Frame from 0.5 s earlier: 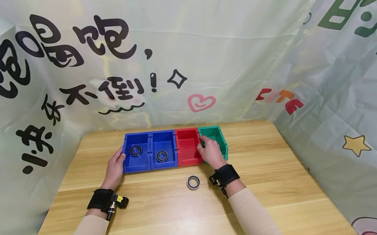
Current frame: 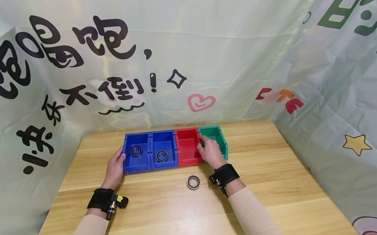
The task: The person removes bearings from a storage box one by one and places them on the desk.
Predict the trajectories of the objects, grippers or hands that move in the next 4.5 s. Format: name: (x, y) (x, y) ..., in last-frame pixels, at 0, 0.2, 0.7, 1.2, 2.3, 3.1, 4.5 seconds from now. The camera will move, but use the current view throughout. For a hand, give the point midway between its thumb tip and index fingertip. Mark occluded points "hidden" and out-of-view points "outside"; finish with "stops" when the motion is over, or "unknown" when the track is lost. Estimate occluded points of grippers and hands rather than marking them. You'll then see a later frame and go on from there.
left hand: (125, 149) (125, 149) (125, 149) (124, 148) (131, 145) (153, 144) (175, 152)

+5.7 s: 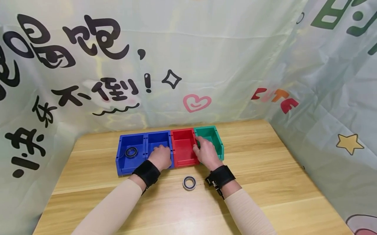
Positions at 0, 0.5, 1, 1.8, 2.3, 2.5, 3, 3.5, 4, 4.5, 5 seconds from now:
black and silver ball bearing: hidden hidden hidden hidden hidden hidden hidden hidden hidden (165, 165) (167, 173)
left hand: (172, 157) (170, 158) (168, 158) (167, 156) (167, 157) (167, 156) (168, 156) (169, 157) (169, 160) (169, 166) (172, 174)

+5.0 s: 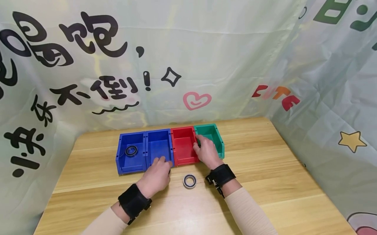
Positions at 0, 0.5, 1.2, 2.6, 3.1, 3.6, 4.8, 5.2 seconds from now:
black and silver ball bearing: (167, 172) (168, 178) (169, 183) hidden hidden hidden (164, 186) (164, 186)
left hand: (172, 173) (174, 180) (172, 186) (172, 187) (173, 187) (175, 180) (162, 158) (154, 154)

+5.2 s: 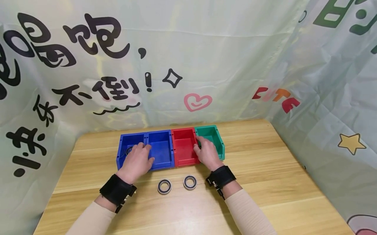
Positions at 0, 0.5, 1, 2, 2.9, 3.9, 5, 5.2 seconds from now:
left hand: (155, 155) (146, 152) (144, 151) stops

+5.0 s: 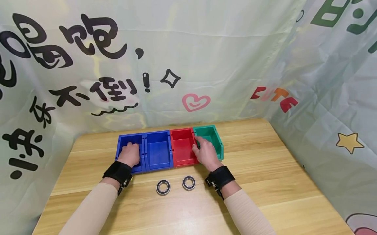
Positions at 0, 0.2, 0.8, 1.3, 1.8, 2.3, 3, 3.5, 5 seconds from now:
black and silver ball bearing: hidden hidden hidden hidden hidden hidden hidden (138, 156) (139, 171)

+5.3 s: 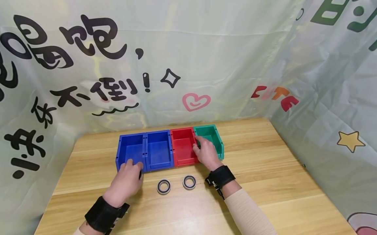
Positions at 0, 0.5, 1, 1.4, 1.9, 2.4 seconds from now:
black and silver ball bearing: (139, 174) (138, 180) (138, 186) (137, 189) stops
left hand: (143, 173) (142, 179) (140, 187) (140, 190) stops

